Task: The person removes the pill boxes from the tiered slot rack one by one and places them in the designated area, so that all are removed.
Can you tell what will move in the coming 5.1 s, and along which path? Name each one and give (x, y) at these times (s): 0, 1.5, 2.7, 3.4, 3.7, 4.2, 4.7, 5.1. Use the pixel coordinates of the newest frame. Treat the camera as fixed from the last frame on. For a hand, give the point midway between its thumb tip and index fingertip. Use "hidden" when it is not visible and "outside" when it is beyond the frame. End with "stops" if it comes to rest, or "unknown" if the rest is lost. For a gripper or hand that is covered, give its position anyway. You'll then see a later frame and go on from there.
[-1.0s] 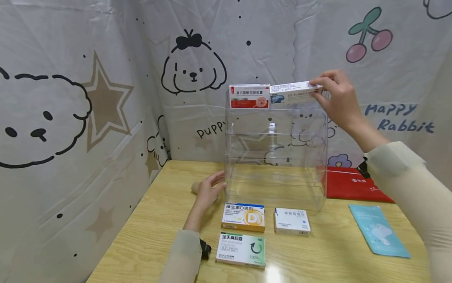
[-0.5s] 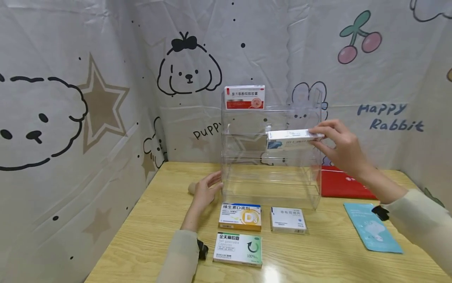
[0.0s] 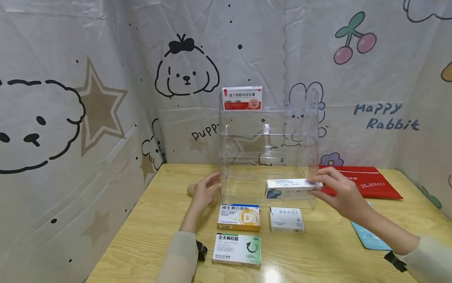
white and blue pill box with a head illustration: (292, 189) (297, 254) stops
right hand: (306, 187) (307, 239) (304, 236) (292, 180) (283, 153) (274, 117) (264, 98) (259, 92)

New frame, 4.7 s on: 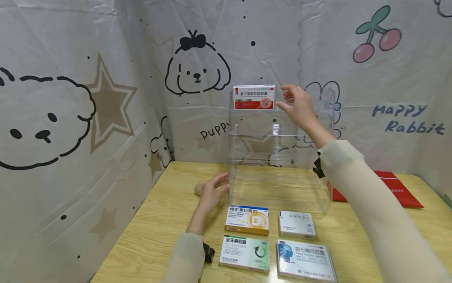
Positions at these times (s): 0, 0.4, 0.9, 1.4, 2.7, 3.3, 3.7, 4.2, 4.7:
red and white pill box: (254, 97) (254, 97) (254, 97) (255, 94) (301, 146) (288, 219) (267, 270) outside outside
right hand: (277, 98) (272, 91) (266, 94) (271, 89) (325, 146) (311, 215) (289, 258) (274, 277) (269, 279)

